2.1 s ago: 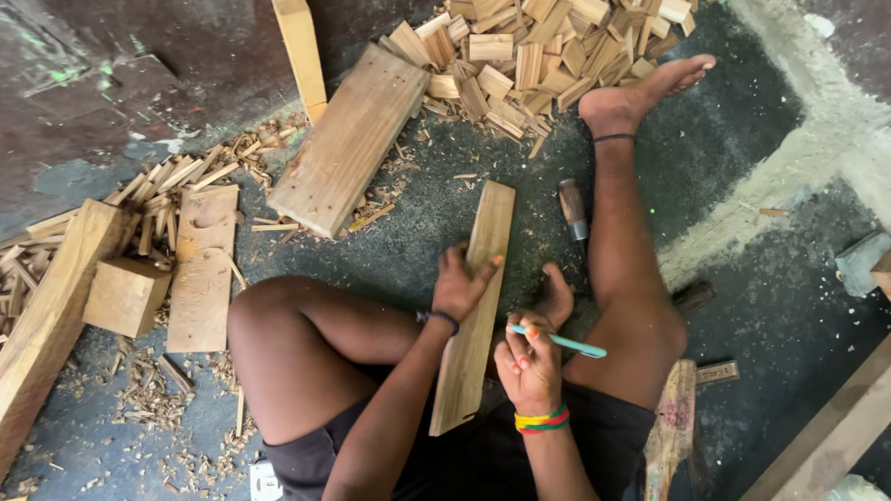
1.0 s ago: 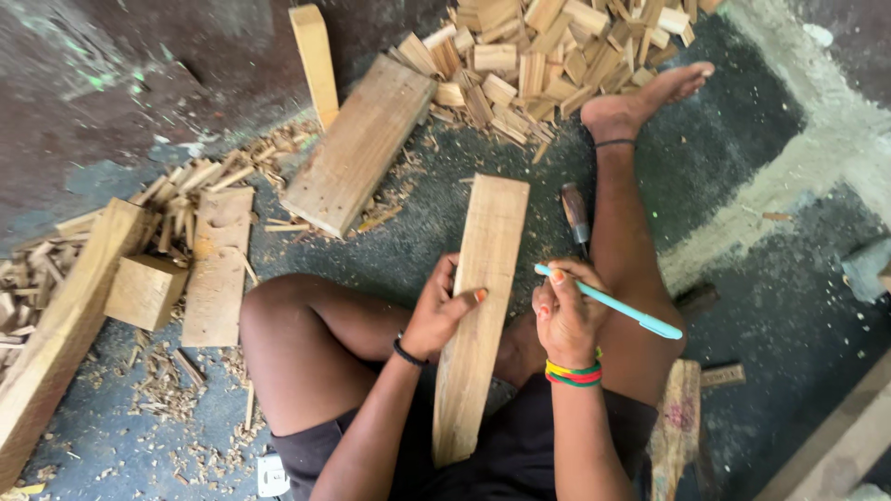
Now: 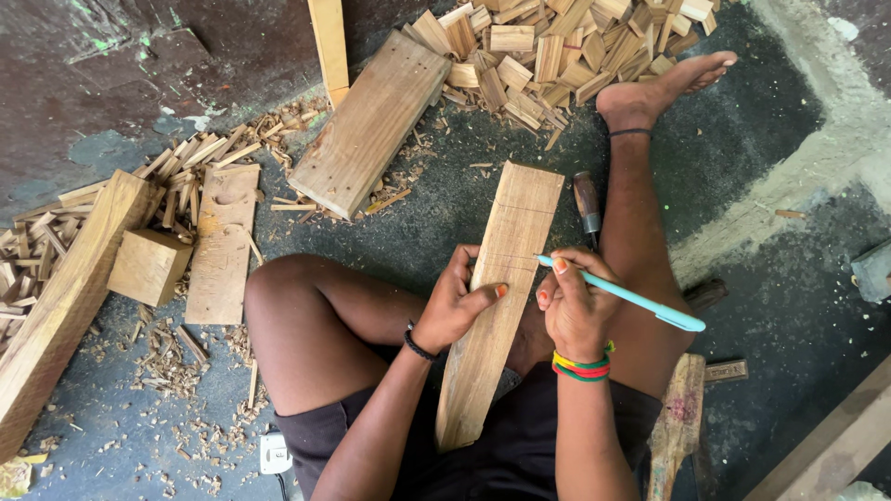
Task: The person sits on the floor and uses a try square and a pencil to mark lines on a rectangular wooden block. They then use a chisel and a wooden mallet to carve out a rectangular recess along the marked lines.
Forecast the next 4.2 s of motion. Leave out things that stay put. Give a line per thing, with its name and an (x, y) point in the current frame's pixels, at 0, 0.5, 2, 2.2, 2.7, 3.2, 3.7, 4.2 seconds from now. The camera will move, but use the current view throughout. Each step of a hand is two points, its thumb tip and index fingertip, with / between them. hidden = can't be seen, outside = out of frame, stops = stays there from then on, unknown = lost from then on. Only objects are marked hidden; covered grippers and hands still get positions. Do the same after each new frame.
light blue pen: (618, 292) (625, 285) (653, 270) (660, 266) (666, 263) (668, 284) (637, 313) (649, 283)
left hand: (503, 289)/(494, 259) (505, 287)/(492, 260) (510, 294)/(498, 264) (512, 296)/(499, 266) (513, 299)/(501, 267) (517, 301)/(504, 268) (512, 297)/(500, 266) (506, 295)/(494, 266)
right hand: (561, 260)/(556, 258) (565, 254)/(561, 253) (590, 235)/(586, 234) (596, 229)/(592, 228) (603, 226)/(598, 227) (602, 243)/(599, 241) (577, 272)/(571, 268) (577, 241)/(575, 235)

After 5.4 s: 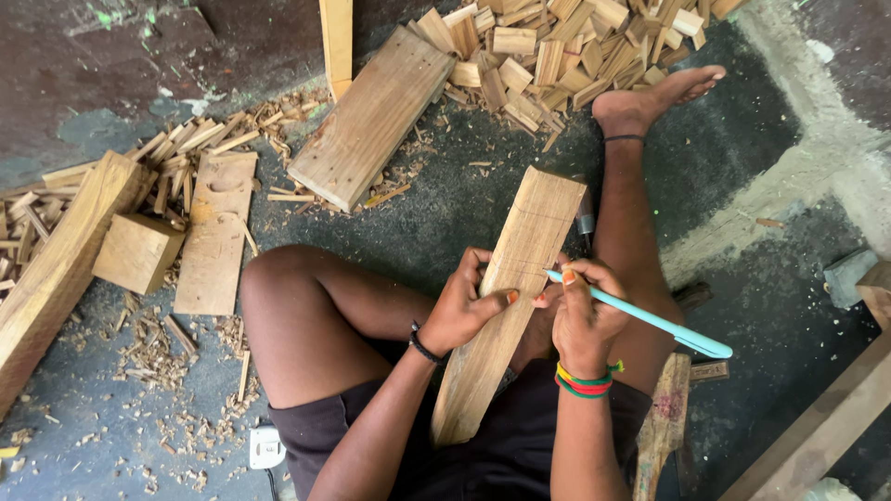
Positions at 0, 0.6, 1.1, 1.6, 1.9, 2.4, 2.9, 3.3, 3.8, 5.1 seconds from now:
long wooden block with a rectangular recess: (505, 303) (508, 304) (511, 302) (513, 301) (510, 304) (530, 232) (464, 283) (468, 268) (469, 264) (466, 260)
light blue pen: (638, 313) (652, 297) (678, 268) (654, 306) (648, 311) (709, 313) (687, 318) (597, 341) (568, 339) (566, 338)
left hand: (512, 294)/(499, 264) (513, 299)/(501, 267) (518, 299)/(504, 268) (517, 298)/(505, 266) (517, 300)/(504, 269) (534, 262)/(533, 203) (470, 320)/(476, 302) (469, 320)/(474, 299) (476, 315)/(475, 292) (471, 313)/(471, 292)
right hand: (572, 270)/(569, 265) (587, 258)/(582, 257) (612, 225)/(606, 225) (587, 265)/(583, 263) (584, 272)/(579, 271) (658, 276)/(655, 272) (647, 290)/(645, 288) (549, 327)/(545, 325) (523, 329)/(520, 326) (519, 328)/(515, 323)

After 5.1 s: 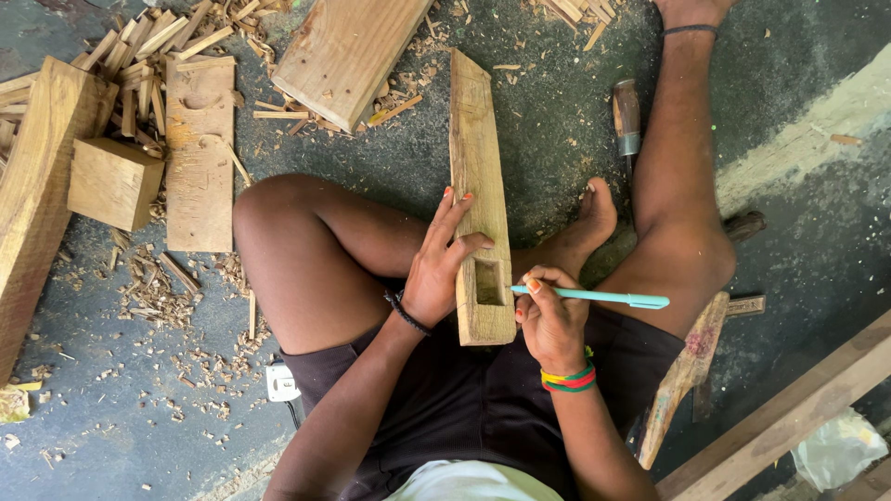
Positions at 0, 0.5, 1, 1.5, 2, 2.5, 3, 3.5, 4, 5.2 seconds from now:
long wooden block with a rectangular recess: (480, 202) (479, 201) (479, 205) (481, 205) (481, 207) (516, 241) (594, 235) (595, 229) (643, 144) (495, 235)
light blue pen: (589, 295) (589, 295) (588, 297) (588, 296) (587, 294) (648, 308) (726, 304) (738, 292) (888, 334) (616, 193)
left hand: (483, 264)/(485, 242) (481, 264)/(484, 243) (481, 265)/(484, 244) (484, 267)/(485, 244) (483, 265)/(482, 241) (507, 271)/(502, 248) (591, 323)/(620, 244) (584, 254)/(610, 210) (670, 187)/(650, 143) (514, 233)/(490, 201)
right hand: (536, 280)/(532, 274) (537, 282)/(531, 276) (536, 281)/(531, 277) (538, 281)/(533, 276) (539, 278)/(535, 274) (621, 270)/(608, 270) (738, 281)/(706, 254) (744, 269)/(717, 251) outside/(850, 271) (576, 165)/(568, 148)

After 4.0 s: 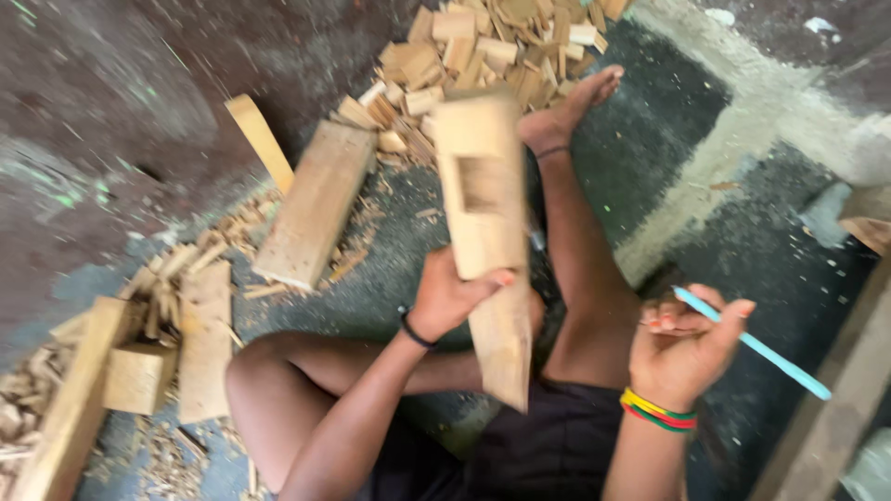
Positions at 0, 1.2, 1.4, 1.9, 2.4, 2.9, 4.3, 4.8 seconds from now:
long wooden block with a rectangular recess: (490, 250) (430, 344) stops
light blue pen: (752, 342) (502, 288) (507, 272) (504, 266) (510, 263) stops
left hand: (513, 273)/(501, 248) (440, 339)/(423, 319) (441, 338)/(423, 317) (443, 338)/(423, 320) (445, 338)/(423, 317) (445, 339)/(422, 319) stops
right hand: (755, 317)/(698, 299) (466, 275)/(461, 265) (470, 264)/(467, 265) (464, 268)/(460, 262) (473, 265)/(465, 262) stops

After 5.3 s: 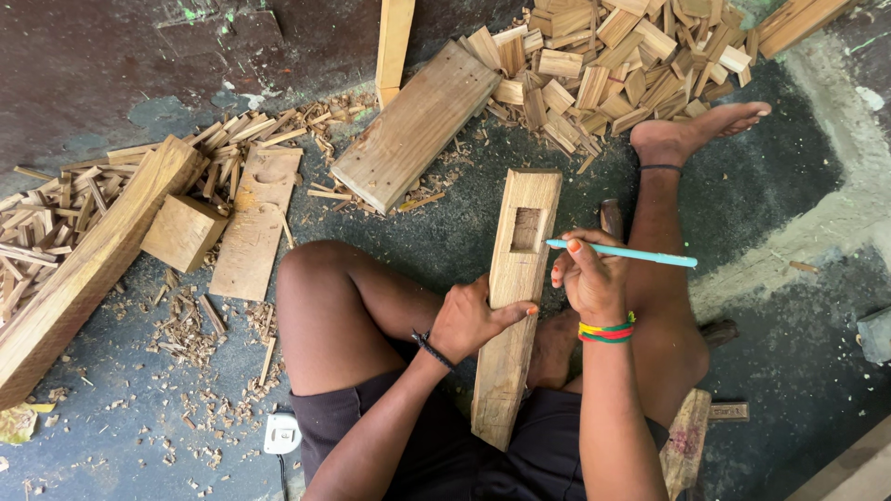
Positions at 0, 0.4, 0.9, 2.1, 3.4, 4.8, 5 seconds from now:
long wooden block with a rectangular recess: (514, 306) (515, 306) (508, 179) (489, 263) (490, 250) stops
light blue pen: (621, 252) (622, 252) (715, 277) (585, 325) (588, 342) (570, 335) (570, 327)
left hand: (534, 309)/(499, 287) (533, 311)/(502, 289) (522, 219)/(498, 181) (483, 282)/(469, 238) (488, 268)/(482, 256) stops
right hand: (577, 243)/(569, 240) (578, 243)/(571, 240) (670, 265)/(663, 260) (563, 324)/(552, 321) (542, 329)/(536, 328) (525, 326)/(520, 326) (525, 320)/(521, 320)

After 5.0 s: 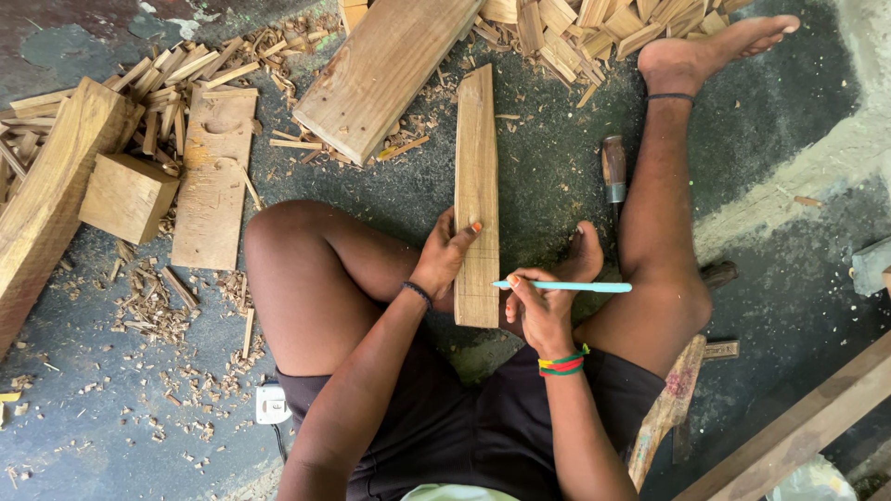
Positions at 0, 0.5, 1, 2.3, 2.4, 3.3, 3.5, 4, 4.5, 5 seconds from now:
long wooden block with a rectangular recess: (477, 199) (478, 199) (480, 199) (478, 200) (481, 201) (481, 202) (483, 203) (481, 197) (482, 198) (461, 155)
light blue pen: (562, 285) (564, 295) (563, 273) (561, 284) (564, 276) (565, 278) (564, 257) (560, 280) (606, 289) (561, 310)
right hand: (515, 278)/(510, 276) (515, 288)/(511, 287) (515, 269)/(509, 267) (513, 281)/(509, 280) (515, 270)/(512, 268) (517, 270)/(514, 269) (516, 251)/(515, 249) (512, 279)/(509, 283) (574, 267)/(563, 256) (543, 276)/(535, 262)

